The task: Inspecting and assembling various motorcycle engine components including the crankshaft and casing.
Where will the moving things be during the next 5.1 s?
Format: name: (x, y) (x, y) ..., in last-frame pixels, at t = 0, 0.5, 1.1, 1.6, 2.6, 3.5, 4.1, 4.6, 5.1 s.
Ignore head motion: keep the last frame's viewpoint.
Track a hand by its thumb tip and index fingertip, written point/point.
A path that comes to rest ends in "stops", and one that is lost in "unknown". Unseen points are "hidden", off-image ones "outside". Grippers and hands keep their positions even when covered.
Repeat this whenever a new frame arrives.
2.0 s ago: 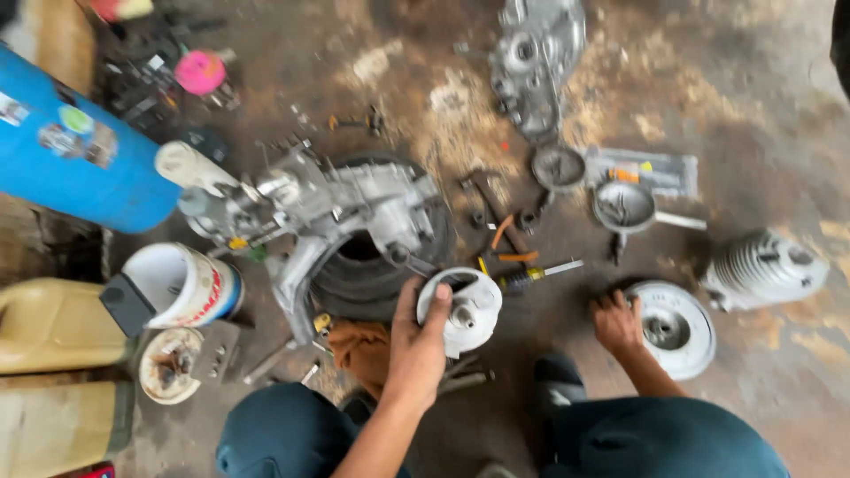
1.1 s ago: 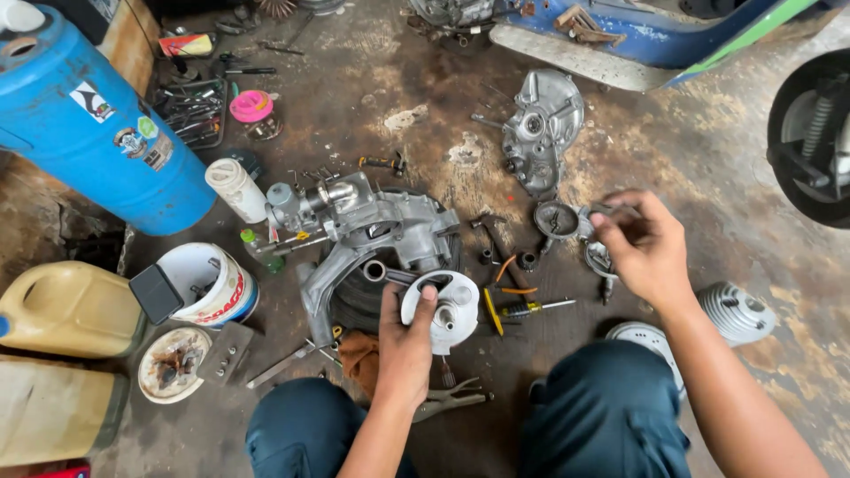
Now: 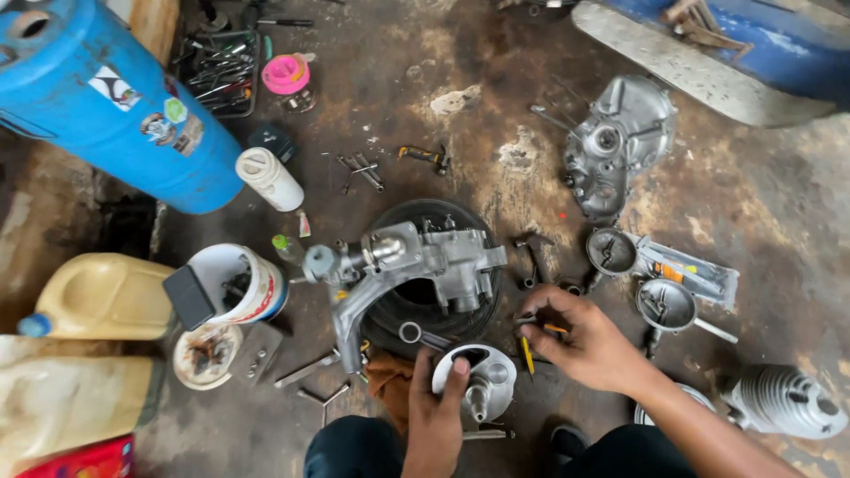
metal crankshaft with connecting rod: (477, 384) (497, 326) hidden hidden outside outside outside outside outside
small dark piece of sandpaper: (530, 319) (713, 237) hidden hidden outside outside outside outside outside
left hand: (458, 360)/(453, 344) (465, 279)/(430, 258) unknown
right hand: (529, 334)/(527, 318) (729, 252)/(701, 250) unknown

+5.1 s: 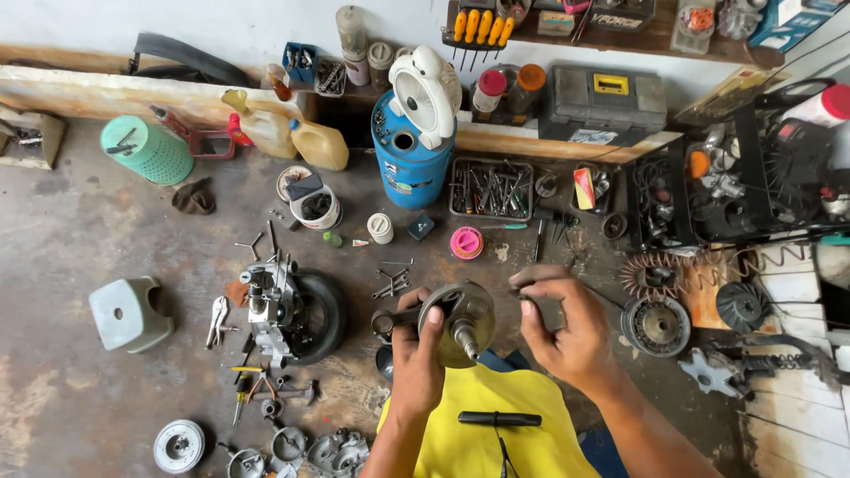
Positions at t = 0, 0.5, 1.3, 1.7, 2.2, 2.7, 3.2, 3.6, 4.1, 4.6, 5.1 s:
metal crankshaft with connecting rod: (458, 323) (600, 276) (616, 244) (618, 242) (629, 235) (630, 236) (625, 232) (625, 232) (625, 228) (629, 239) (620, 236)
small dark piece of sandpaper: (518, 291) (664, 237) (657, 207) (655, 210) (673, 175) (664, 195) (664, 177) (669, 181) (675, 179) (678, 192) (667, 193)
left hand: (435, 313)/(432, 299) (569, 266)/(565, 257) (589, 233)/(584, 234) (591, 229)/(587, 233) (598, 230)/(595, 230) (601, 229)/(597, 231) (597, 230)/(595, 233) (595, 226)/(594, 229) (596, 223)/(596, 225) (597, 226)/(596, 228) (587, 225)/(586, 228)
right hand: (522, 305)/(530, 294) (661, 252)/(669, 234) (651, 225)/(641, 207) (652, 210)/(639, 205) (671, 195)/(654, 187) (666, 197)/(648, 191) (664, 197)/(648, 192) (664, 198)/(652, 189) (672, 197)/(658, 186) (669, 204)/(653, 192) (668, 201)/(647, 192)

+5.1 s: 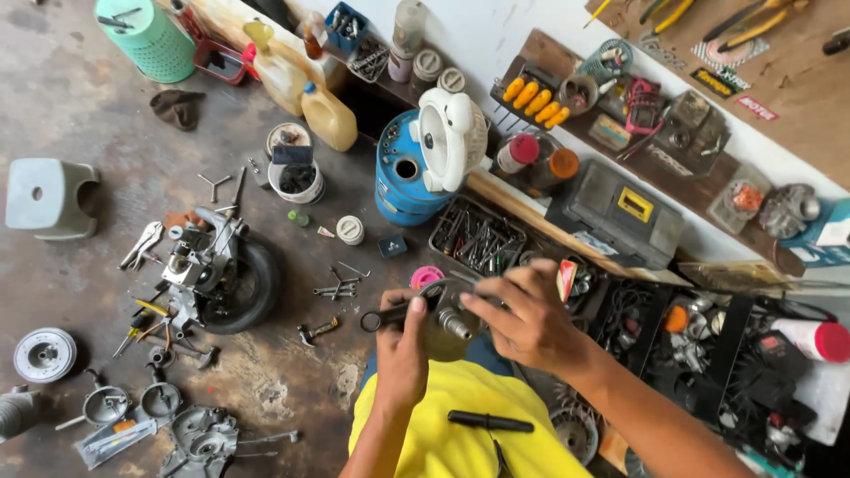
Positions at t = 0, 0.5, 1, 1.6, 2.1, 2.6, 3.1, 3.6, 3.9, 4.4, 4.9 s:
metal crankshaft with connecting rod: (445, 319) (448, 323) (445, 320) (446, 313) (449, 318) (448, 318) (441, 320) (437, 311) (435, 306) (450, 295) (454, 281)
small dark piece of sandpaper: (483, 299) (480, 298) (478, 292) (489, 288) (497, 294) (497, 290) (505, 288) (500, 274) (487, 272) (457, 230) (492, 235)
left hand: (415, 298)/(420, 298) (420, 303)/(425, 302) (417, 302)/(422, 301) (417, 299)/(423, 298) (420, 299)/(423, 298) (421, 299)/(425, 299) (410, 298)/(419, 296) (401, 294)/(415, 290) (401, 290)/(420, 279) (418, 278)/(430, 262) (463, 314)/(428, 253)
right hand: (486, 306)/(461, 292) (481, 308)/(459, 293) (478, 302)/(458, 291) (487, 306)/(468, 291) (488, 303)/(474, 290) (485, 303)/(472, 286) (500, 297)/(491, 287) (498, 290)/(500, 276) (485, 287)/(477, 272) (476, 240)/(469, 233) (502, 239)/(488, 234)

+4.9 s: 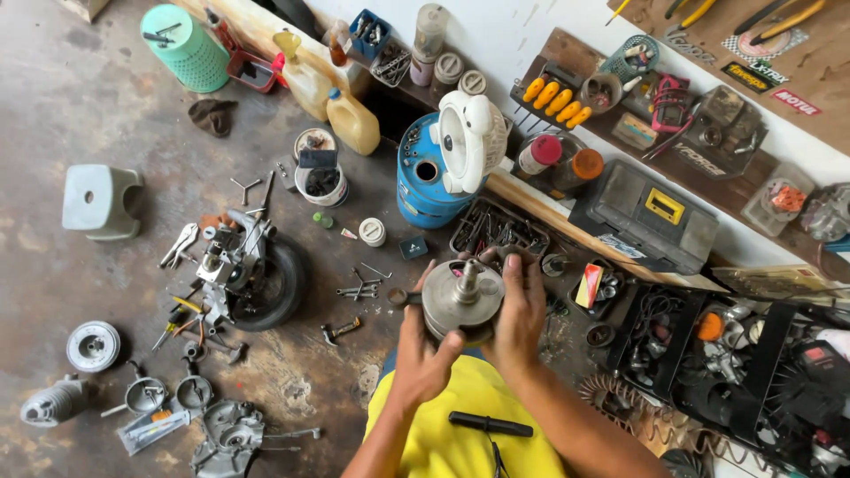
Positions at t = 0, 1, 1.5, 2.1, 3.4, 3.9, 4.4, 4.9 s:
metal crankshaft with connecting rod: (462, 299) (434, 305) (439, 305) (440, 310) (453, 310) stops
small dark piece of sandpaper: (505, 254) (475, 309) (485, 307) (513, 278) hidden hidden hidden (473, 336)
left hand: (469, 337)/(438, 268) (397, 301)/(420, 271) (405, 303)/(429, 267) (403, 309)/(433, 271) (418, 299)/(441, 269) (418, 307)/(447, 276) (422, 303)/(453, 277) (424, 303)/(454, 277)
right hand: (515, 259)/(500, 252) (467, 321)/(456, 303) (477, 325)/(465, 311) (516, 292)/(516, 275) (504, 341)/(482, 335) (506, 348)/(477, 339) (503, 341)/(477, 333) (507, 333)/(479, 324)

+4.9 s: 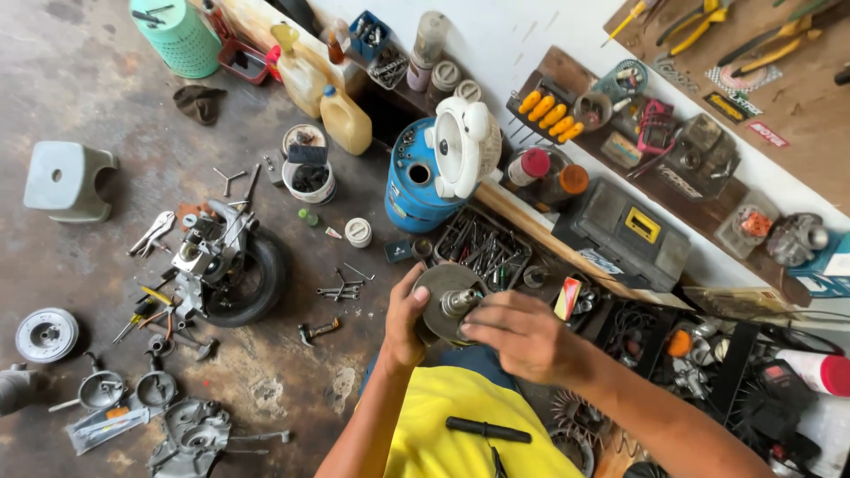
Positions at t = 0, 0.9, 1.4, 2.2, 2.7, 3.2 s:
metal crankshaft with connecting rod: (449, 301) (439, 294) (446, 293) (444, 287) (446, 284) (453, 288)
small dark piece of sandpaper: (469, 319) (475, 322) (476, 293) (473, 285) (475, 281) (482, 292)
left hand: (420, 286)/(447, 263) (406, 288)/(438, 259) (416, 291)/(444, 260) (418, 289)/(429, 265) (420, 288)/(428, 261) (429, 292)/(434, 258)

